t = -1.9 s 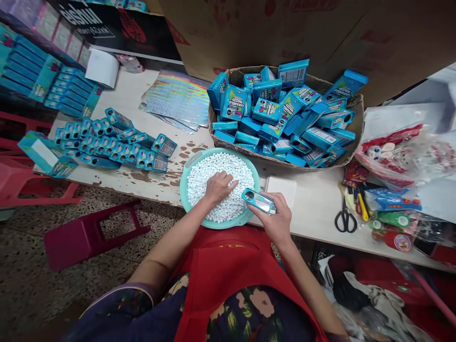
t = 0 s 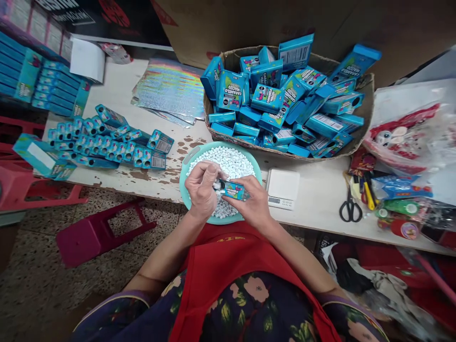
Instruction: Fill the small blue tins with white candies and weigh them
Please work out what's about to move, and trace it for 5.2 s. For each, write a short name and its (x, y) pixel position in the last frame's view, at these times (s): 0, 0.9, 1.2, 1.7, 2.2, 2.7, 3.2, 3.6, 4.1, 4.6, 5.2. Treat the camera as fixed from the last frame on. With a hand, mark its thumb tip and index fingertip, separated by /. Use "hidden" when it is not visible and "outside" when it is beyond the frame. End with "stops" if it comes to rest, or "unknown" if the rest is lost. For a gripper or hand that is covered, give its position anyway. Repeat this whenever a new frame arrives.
small blue candy tin: (232, 191) (263, 190) (295, 184) stops
small blue candy tin: (324, 125) (324, 125) (324, 125) (329, 125) (386, 182) (322, 213) (320, 211) (317, 207) (327, 218) (240, 183) (241, 185)
left hand: (216, 164)/(220, 175) (224, 168)/(224, 168) (236, 173)/(228, 165) (234, 172)/(231, 171) (220, 162)/(219, 164) (218, 160)/(218, 161) (220, 161)/(220, 162) (219, 160)/(220, 162) (220, 158)/(221, 163) (221, 153)/(219, 163) (225, 153)/(225, 164)
right hand: (226, 194)/(231, 181) (260, 197)/(267, 183) (292, 187)/(300, 181) (325, 139)/(341, 121) (404, 188)/(403, 190) (318, 212)/(334, 212) (337, 213)/(326, 213) (308, 213)/(318, 203) (315, 217)/(320, 211) (235, 191)/(244, 181) (235, 191)/(242, 181)

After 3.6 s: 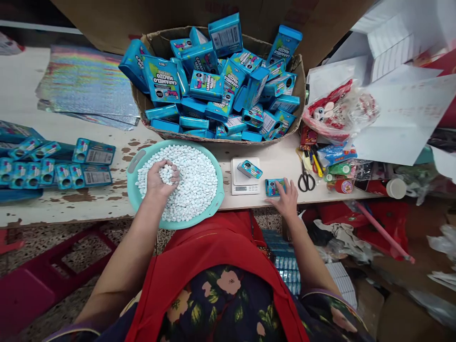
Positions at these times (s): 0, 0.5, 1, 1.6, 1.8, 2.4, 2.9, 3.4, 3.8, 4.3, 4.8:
small blue candy tin: (276, 187) (281, 196) (187, 185) (188, 187) (190, 189) (194, 190) (207, 187) (197, 188) (180, 191) stops
left hand: (167, 164)/(168, 165) (167, 160)/(169, 166) (142, 157)/(147, 169) (149, 157)/(157, 169) (150, 160)/(158, 170) (146, 161)/(163, 173) (197, 178)/(193, 174) (156, 169)/(161, 174) (146, 166)/(153, 172) (147, 162)/(156, 168) (148, 160)/(157, 169)
right hand: (269, 195)/(277, 183) (272, 198)/(277, 190) (184, 194)/(193, 180) (185, 194)/(191, 181) (187, 194)/(192, 182) (199, 191)/(199, 181) (207, 190)/(212, 178) (198, 193)/(203, 181) (183, 197)/(186, 184) stops

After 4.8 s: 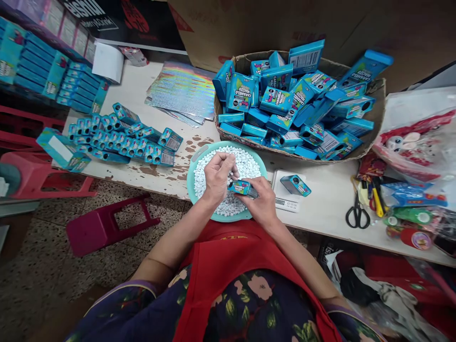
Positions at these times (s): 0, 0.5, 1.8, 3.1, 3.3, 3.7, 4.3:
small blue candy tin: (295, 185) (295, 185) (295, 185) (280, 185) (261, 189) (254, 185) (300, 188)
small blue candy tin: (241, 187) (243, 181) (322, 209) (329, 211) stops
left hand: (231, 153)/(230, 162) (230, 153)/(228, 163) (245, 177)/(240, 177) (242, 152)/(239, 165) (250, 153)/(243, 169) (233, 147)/(232, 165) (246, 173)/(245, 168)
right hand: (238, 191)/(242, 180) (239, 187)/(244, 176) (310, 213)/(326, 207) (279, 191)/(287, 181) (257, 194)/(262, 181) (253, 192)/(259, 180) (301, 194)/(313, 187)

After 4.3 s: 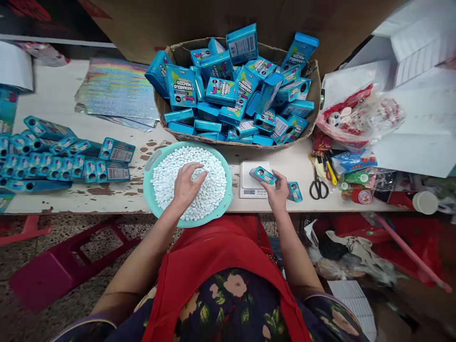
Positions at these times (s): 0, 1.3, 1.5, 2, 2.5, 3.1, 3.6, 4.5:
small blue candy tin: (263, 177) (191, 147) (120, 149) (128, 161) stops
small blue candy tin: (294, 192) (287, 191) (279, 188) (262, 178) (261, 177) (225, 188) (210, 189) (263, 177)
left hand: (204, 173)/(204, 168) (190, 160)/(177, 145) (127, 156)/(107, 149) (194, 174)/(191, 164) (197, 170)/(193, 179) (173, 155)/(179, 175) (173, 158)/(185, 175) (210, 136)/(213, 123)
right hand: (264, 182)/(274, 173) (284, 192)/(296, 190) (275, 190)/(286, 185) (259, 181)/(268, 172) (285, 188)/(288, 182) (223, 195)/(227, 182) (205, 196)/(209, 183) (260, 179)/(268, 174)

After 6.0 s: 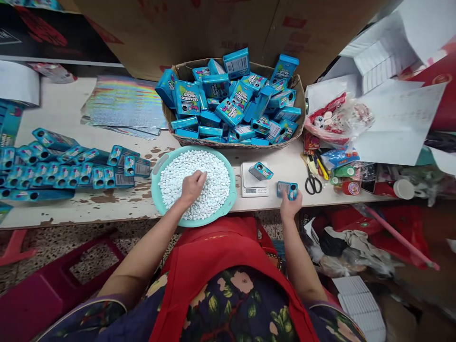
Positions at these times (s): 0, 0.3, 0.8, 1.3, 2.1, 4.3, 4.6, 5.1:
small blue candy tin: (261, 171) (261, 171) (227, 184) (225, 182) (230, 185) (78, 201) stops
small blue candy tin: (287, 190) (283, 190) (283, 190) (283, 190) (283, 190) (286, 189) (289, 183) (229, 187)
left hand: (206, 174)/(200, 182) (192, 163)/(195, 169) (194, 151)/(203, 172) (179, 153)/(184, 164) (125, 169)/(130, 166) unknown
right hand: (285, 188)/(296, 188) (267, 180)/(284, 172) (224, 188)/(228, 178) (217, 187)/(221, 177) (221, 190)/(225, 179) (282, 188)/(294, 188) (288, 183)/(297, 179) (221, 196)/(228, 183)

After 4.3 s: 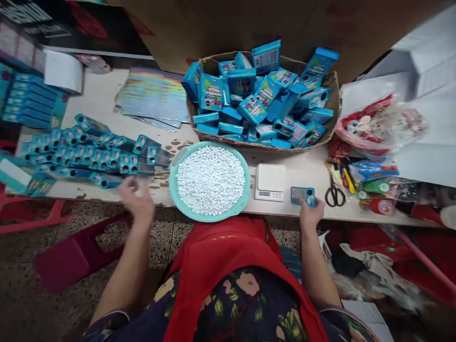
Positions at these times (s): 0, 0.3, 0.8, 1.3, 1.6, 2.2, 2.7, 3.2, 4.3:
small blue candy tin: (303, 197) (308, 191) (243, 188) (224, 187) (224, 186) (227, 186) (227, 189) (222, 185) (245, 186)
right hand: (300, 195)/(313, 197) (308, 192)/(319, 188) (236, 196)/(244, 183) (213, 196)/(220, 184) (214, 194)/(220, 183) (216, 193)/(223, 182) (218, 195)/(224, 182) (215, 192)/(221, 180) (238, 191)/(246, 178)

